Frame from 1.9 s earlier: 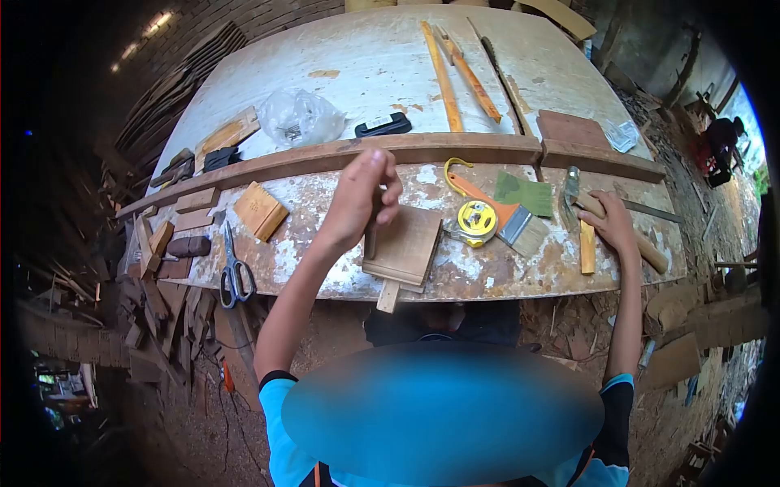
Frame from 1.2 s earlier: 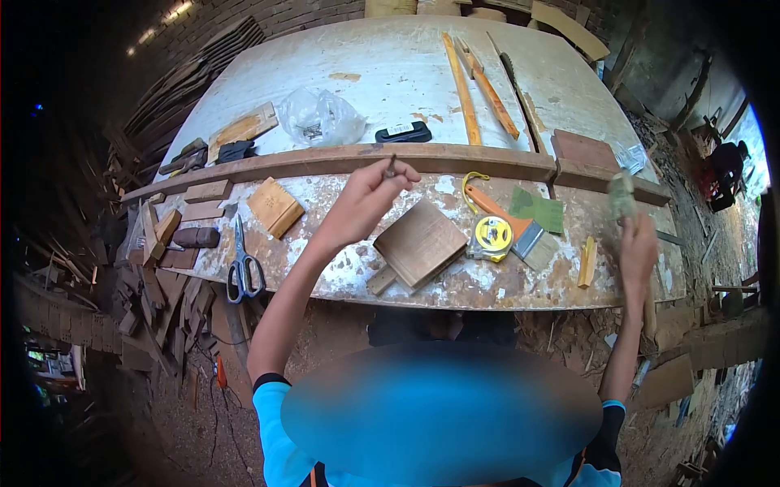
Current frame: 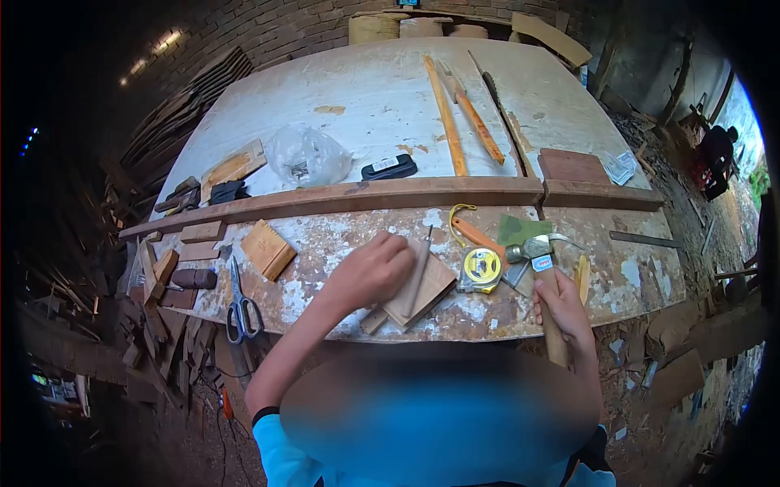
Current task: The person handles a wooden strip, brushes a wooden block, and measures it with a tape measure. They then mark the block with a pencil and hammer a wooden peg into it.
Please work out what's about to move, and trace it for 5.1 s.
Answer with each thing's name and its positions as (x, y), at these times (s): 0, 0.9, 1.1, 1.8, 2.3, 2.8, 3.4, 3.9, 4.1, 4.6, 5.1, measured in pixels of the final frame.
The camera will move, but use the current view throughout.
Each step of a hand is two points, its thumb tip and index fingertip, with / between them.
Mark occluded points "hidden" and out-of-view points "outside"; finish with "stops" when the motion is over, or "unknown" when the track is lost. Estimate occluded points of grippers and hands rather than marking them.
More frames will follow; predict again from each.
claw hammer with wooden handle: (550, 298) (554, 308) (550, 308) (544, 306) (539, 255) (562, 235) (552, 235) (551, 276) (560, 287) (538, 309) (539, 308)
wooden block assembly with protruding strip: (412, 286) (412, 286) (412, 286) (412, 286) (412, 286) (412, 286) (412, 286) (412, 286) (412, 286) (413, 278) (403, 238)
slim metal chisel: (419, 270) (422, 224) (423, 234) (438, 233) (456, 241) (455, 245) (455, 254) (452, 263) (453, 256) (435, 260) (414, 264)
left hand: (400, 268)/(411, 255) (433, 176)/(450, 190) (426, 183)/(445, 196) (482, 210)/(450, 226) (485, 245)/(459, 241) (480, 247)/(460, 245) (475, 254)/(459, 253) (473, 262)/(462, 260) (488, 253)/(468, 251) (422, 311)/(393, 242) (397, 274)/(392, 223)
right hand: (536, 281)/(536, 283) (540, 281)/(538, 283) (539, 280)/(536, 279) (539, 281)/(538, 284) (531, 227)/(529, 218) (551, 209)/(550, 194) (541, 218)/(543, 202) (537, 269)/(535, 244) (550, 281)/(552, 259) (525, 296)/(528, 286) unknown

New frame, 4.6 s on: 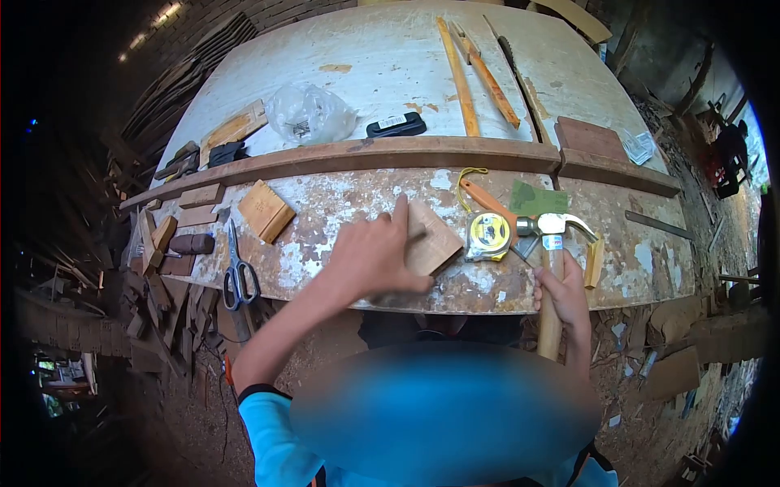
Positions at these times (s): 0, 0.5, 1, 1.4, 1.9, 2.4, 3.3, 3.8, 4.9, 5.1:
claw hammer with wooden handle: (551, 286) (552, 285) (553, 284) (553, 281) (553, 291) (597, 221) (608, 206) (583, 242) (561, 312) (561, 310)
wooden block assembly with protruding strip: (418, 242) (408, 199) (413, 214) (377, 215) stops
slim metal chisel: (442, 223) (419, 227) (394, 231) (452, 164) (455, 168) (465, 175) (460, 181) (448, 184) (311, 177) (327, 184)
left hand: (427, 279)/(397, 202) (400, 237)/(397, 182) (415, 236)/(412, 214) (490, 156)/(465, 170) (499, 163)/(458, 173) (512, 177)/(480, 184) (503, 185)/(471, 190) (498, 190)/(461, 193) (284, 131)/(296, 157) (296, 144)/(308, 169)

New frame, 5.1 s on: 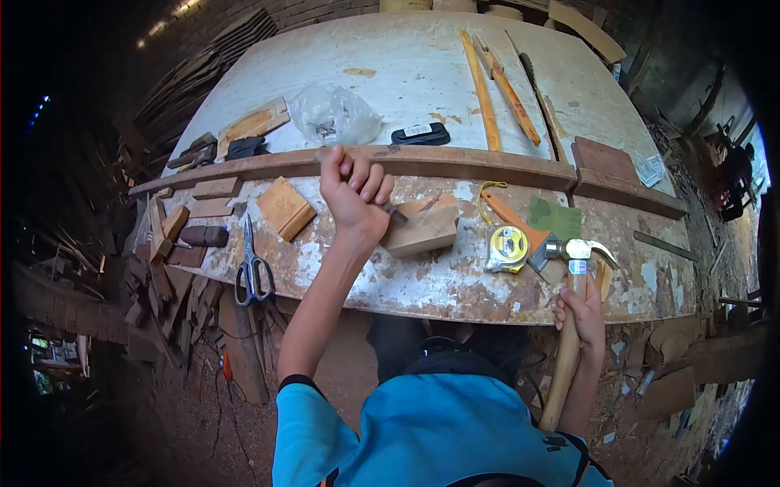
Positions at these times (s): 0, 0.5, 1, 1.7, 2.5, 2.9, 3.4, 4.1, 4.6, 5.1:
claw hammer with wooden handle: (572, 323) (574, 323) (576, 323) (597, 280) (593, 241) (580, 236) (612, 226) (585, 256) (596, 239) (599, 274)
slim metal chisel: (361, 186) (394, 176) (475, 188) (474, 191) (471, 194) (466, 194) (466, 196) (460, 200) (454, 201) (446, 206)
left hand: (333, 143)/(344, 170) (371, 130)/(397, 149) (505, 165)/(498, 165) (501, 177)/(490, 176) (496, 180)/(488, 178) (493, 185)/(486, 180) (486, 188)/(481, 187) (484, 195)/(478, 193) (478, 194)/(471, 192) (475, 199)/(468, 196)
right hand: (563, 292)/(567, 273) (565, 288)/(568, 272) (567, 287)/(567, 268) (589, 254)/(593, 223) (578, 208)/(585, 181) (574, 210)/(576, 187) (611, 190)/(617, 169) (572, 218)/(575, 199) (593, 210)/(593, 191) (586, 248)/(595, 224)

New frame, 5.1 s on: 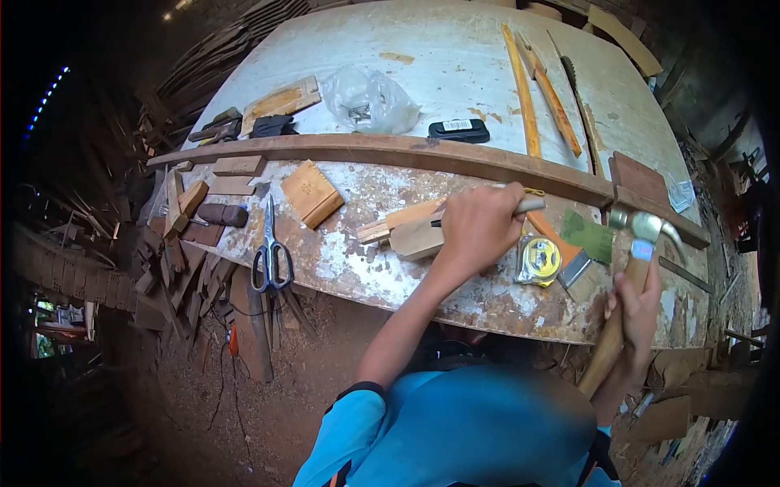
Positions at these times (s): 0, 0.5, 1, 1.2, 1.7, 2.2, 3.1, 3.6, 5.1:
claw hammer with wooden handle: (626, 302) (617, 318) (613, 325) (613, 324) (611, 323) (620, 319) (512, 108) (560, 119) (607, 317)
wooden block assembly with protruding strip: (416, 230) (438, 231) (451, 260) stops
slim metal chisel: (487, 213) (390, 244) (423, 306) (428, 311) (421, 229) (430, 201) (431, 199) (437, 204) (522, 220)
left hand: (518, 210)/(512, 206) (421, 250)/(395, 226) (450, 299)/(426, 275) (445, 301)/(428, 281) (410, 176)/(436, 198) (443, 149)/(428, 177) (455, 178)/(430, 183) (458, 181)/(432, 188) (559, 221)/(541, 235)
right hand: (619, 275)/(630, 250) (603, 309)/(616, 280) (599, 305)/(611, 279) (597, 307)/(608, 281) (596, 307)/(608, 280) (602, 301)/(612, 271) (411, 66)/(420, 83) (469, 62)/(477, 77) (602, 290)/(606, 258)

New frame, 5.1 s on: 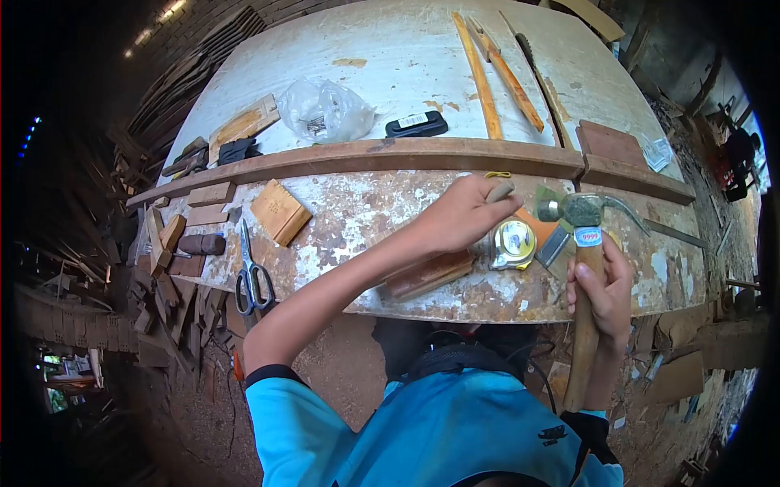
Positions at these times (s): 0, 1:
right hand: (578, 266)/(579, 231) (565, 273)/(564, 238)

